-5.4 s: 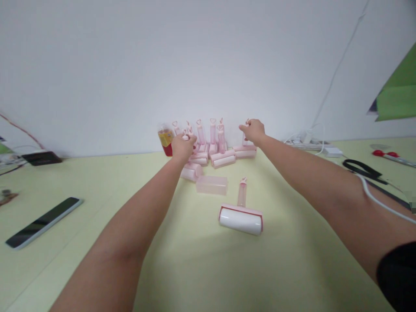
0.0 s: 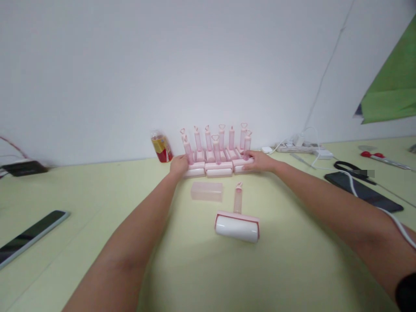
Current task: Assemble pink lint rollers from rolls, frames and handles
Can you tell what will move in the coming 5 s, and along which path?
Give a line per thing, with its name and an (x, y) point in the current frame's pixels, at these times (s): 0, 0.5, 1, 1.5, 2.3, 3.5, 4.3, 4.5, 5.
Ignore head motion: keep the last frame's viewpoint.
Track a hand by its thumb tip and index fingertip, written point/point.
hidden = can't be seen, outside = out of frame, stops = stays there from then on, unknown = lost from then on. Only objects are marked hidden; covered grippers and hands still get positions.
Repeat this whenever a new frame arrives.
white lint roll: (237, 229) (237, 229) (232, 210) (232, 196) (241, 224) (235, 210) (230, 201) (236, 200) (237, 200)
pink roller frame: (237, 216) (237, 216) (242, 209) (241, 195) (241, 244) (244, 237) (248, 243) stops
translucent pink roller handle: (238, 201) (238, 201) (251, 202) (251, 195) (257, 272) (262, 271) (274, 269) stops
clear pink roller cover: (207, 191) (213, 191) (208, 194) (202, 193) (197, 222) stops
pink heart-shaped handle cap: (239, 185) hidden hidden hidden outside outside (307, 309) stops
left hand: (192, 160)/(188, 158) (212, 195)/(213, 179) (206, 199)/(208, 183) (206, 191)/(209, 178) (247, 236)/(250, 218) (240, 208)/(240, 195) (228, 207)/(217, 188) (233, 207)/(218, 193) (232, 203)/(217, 195)
right hand: (244, 169)/(243, 157) (250, 196)/(233, 192) (257, 210)/(255, 206) (256, 202)/(256, 197) (250, 222)/(252, 213) (256, 218)/(257, 213) (252, 205)/(246, 193) (250, 208)/(246, 199) (252, 206)/(249, 209)

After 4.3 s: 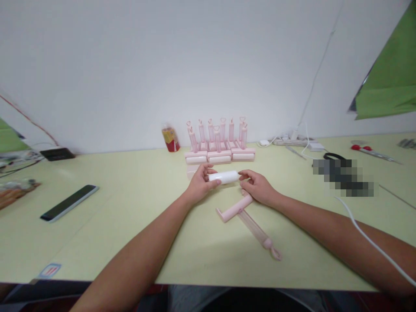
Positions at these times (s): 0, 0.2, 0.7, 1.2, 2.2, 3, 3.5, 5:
white lint roll: (224, 178) (228, 176) (228, 176) (229, 175) (237, 171) (231, 176) (212, 179) (195, 166)
round pink end cap: hidden hidden hidden (214, 176) (222, 181) stops
round pink end cap: hidden hidden hidden hidden hidden (245, 173) (222, 179) (222, 179)
left hand: (222, 182)/(214, 169) (225, 182)/(214, 172) (224, 179)/(213, 173) (223, 178)/(214, 172) (218, 180)/(215, 178) (225, 186)/(221, 170) (215, 174)/(206, 162) (200, 175)/(196, 170)
right hand: (242, 183)/(238, 175) (240, 184)/(237, 179) (241, 182)/(239, 186) (242, 178)/(239, 183) (249, 169)/(248, 172) (245, 174)/(242, 178) (242, 180)/(239, 177) (228, 182)/(228, 182)

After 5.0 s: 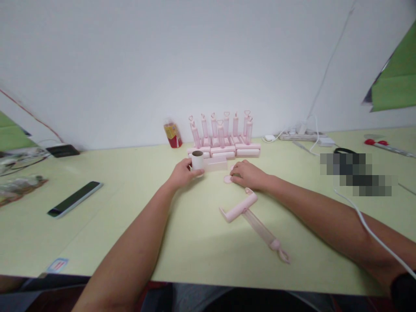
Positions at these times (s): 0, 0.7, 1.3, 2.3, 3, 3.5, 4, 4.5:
pink roller frame: (240, 207) (240, 207) (240, 207) (227, 183) (226, 190) (227, 180) (193, 159) (217, 168)
translucent pink roller handle: (260, 228) (260, 228) (260, 228) (242, 189) (242, 188) (243, 182) (242, 174) (237, 182)
round pink end cap: (228, 179) (228, 179) (218, 179) hidden hidden hidden (213, 178) (213, 178)
left hand: (203, 172)/(199, 167) (202, 171)/(195, 167) (224, 180)/(225, 178) (231, 178)/(224, 187) (234, 187)/(240, 185) (236, 184)/(240, 182) (203, 165)/(203, 166) (207, 172)/(210, 170)
right hand: (231, 179)/(232, 179) (224, 168)/(218, 166) (233, 169)/(227, 168) (240, 194)/(242, 191) (243, 193)/(237, 188) (241, 189)/(237, 186) (247, 180)/(242, 174) (242, 189)/(235, 182)

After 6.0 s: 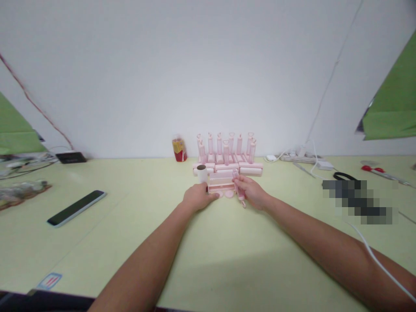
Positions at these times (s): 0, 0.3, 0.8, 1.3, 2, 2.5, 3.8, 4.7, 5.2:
translucent pink roller handle: (239, 187) (236, 188) (239, 190) (238, 192) (244, 189) (250, 202) (245, 200) stops
pink heart-shaped handle cap: (243, 202) (240, 204) (239, 208) (236, 210) (231, 194) hidden (204, 188) stops
left hand: (219, 194)/(209, 192) (217, 193)/(207, 190) (214, 193)/(208, 191) (214, 193)/(207, 192) (239, 197)/(238, 194) (249, 206)/(240, 210) (206, 195)/(205, 186) (204, 188)/(198, 191) (204, 190)/(203, 190)
right hand: (234, 180)/(235, 184) (231, 181)/(232, 184) (237, 182)/(237, 185) (236, 183)/(235, 186) (245, 179)/(244, 184) (251, 194)/(243, 200) (242, 201)/(243, 198) stops

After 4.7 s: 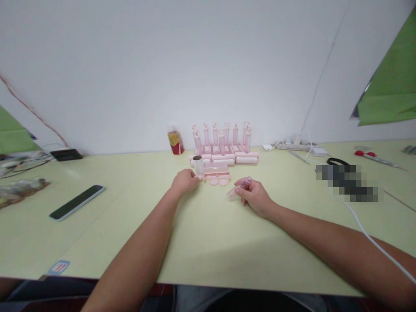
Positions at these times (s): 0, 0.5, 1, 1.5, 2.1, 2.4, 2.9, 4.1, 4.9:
translucent pink roller handle: (239, 189) (239, 190) (236, 189) (190, 168) (194, 171) (192, 169) (191, 167) hidden hidden
pink lint roller: (247, 153) (247, 153) (247, 153) (247, 153) (247, 153) (247, 153) (246, 153) (217, 169) (195, 164)
clear pink roller cover: hidden hidden hidden hidden hidden hidden (244, 160) (234, 172) (241, 169)
left hand: (200, 178)/(195, 182) (200, 180)/(199, 180) (244, 194)/(238, 191) (191, 162)/(187, 162) (199, 172)/(195, 167) (199, 173)/(194, 166) (195, 162)/(193, 160) (222, 168)/(225, 167) (195, 160)/(198, 166)
right hand: (236, 189)/(236, 186) (235, 189)/(236, 187) (232, 199)/(235, 200) (231, 198)/(230, 197) (229, 207)/(228, 194) (238, 180)/(237, 176) (249, 163)/(248, 154) (231, 185)/(231, 166) (249, 171)/(244, 164)

